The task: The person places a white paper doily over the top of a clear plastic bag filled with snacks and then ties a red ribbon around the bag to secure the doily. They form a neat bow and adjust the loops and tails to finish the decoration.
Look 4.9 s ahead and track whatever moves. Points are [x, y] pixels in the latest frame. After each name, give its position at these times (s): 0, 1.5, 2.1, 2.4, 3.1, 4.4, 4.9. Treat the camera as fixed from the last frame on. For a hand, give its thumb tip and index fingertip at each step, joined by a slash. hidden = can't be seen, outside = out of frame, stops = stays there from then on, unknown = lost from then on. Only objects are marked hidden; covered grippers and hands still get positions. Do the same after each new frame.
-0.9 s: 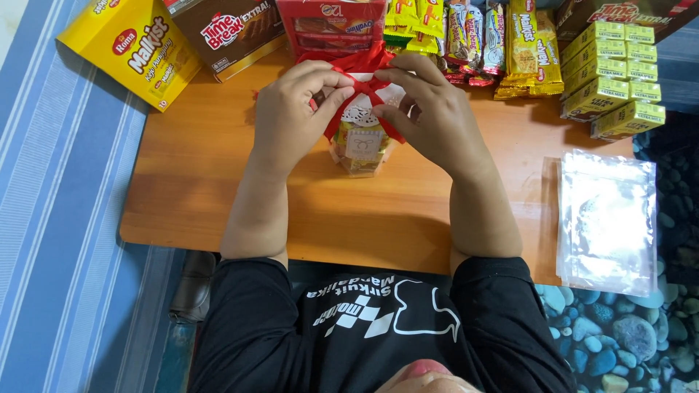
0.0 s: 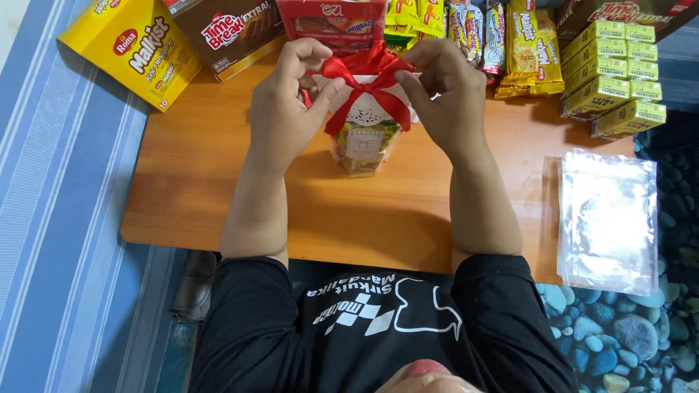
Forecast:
left hand: [342, 83]/[324, 59] [338, 81]/[331, 56] [343, 106]/[304, 60] [333, 104]/[315, 91] [326, 84]/[325, 80] [344, 113]/[334, 114] [326, 124]/[322, 125]
right hand: [399, 71]/[411, 60] [403, 71]/[407, 56] [412, 114]/[424, 103] [392, 113]/[384, 101] [388, 106]/[378, 95] [385, 122]/[368, 97] [385, 124]/[367, 95]

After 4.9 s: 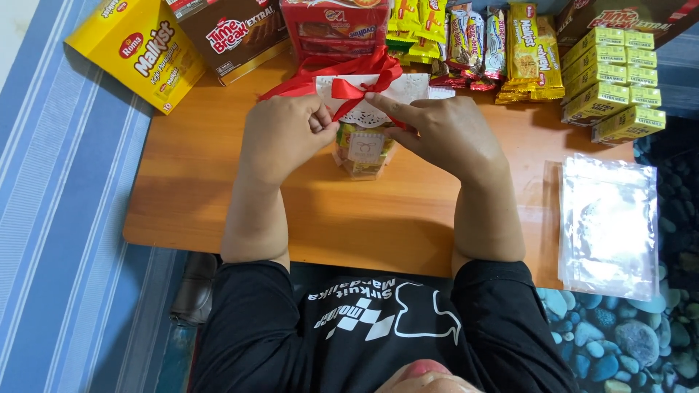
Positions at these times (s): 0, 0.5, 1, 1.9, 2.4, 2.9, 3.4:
left hand: [329, 128]/[325, 129] [343, 92]/[332, 85] [342, 82]/[334, 79] [339, 81]/[332, 77] [292, 65]/[293, 69] [322, 141]/[322, 116] [323, 125]/[324, 126]
right hand: [387, 128]/[370, 100] [408, 67]/[414, 64] [399, 66]/[407, 79] [400, 70]/[398, 68] [438, 71]/[428, 64] [410, 134]/[415, 122] [411, 120]/[410, 116]

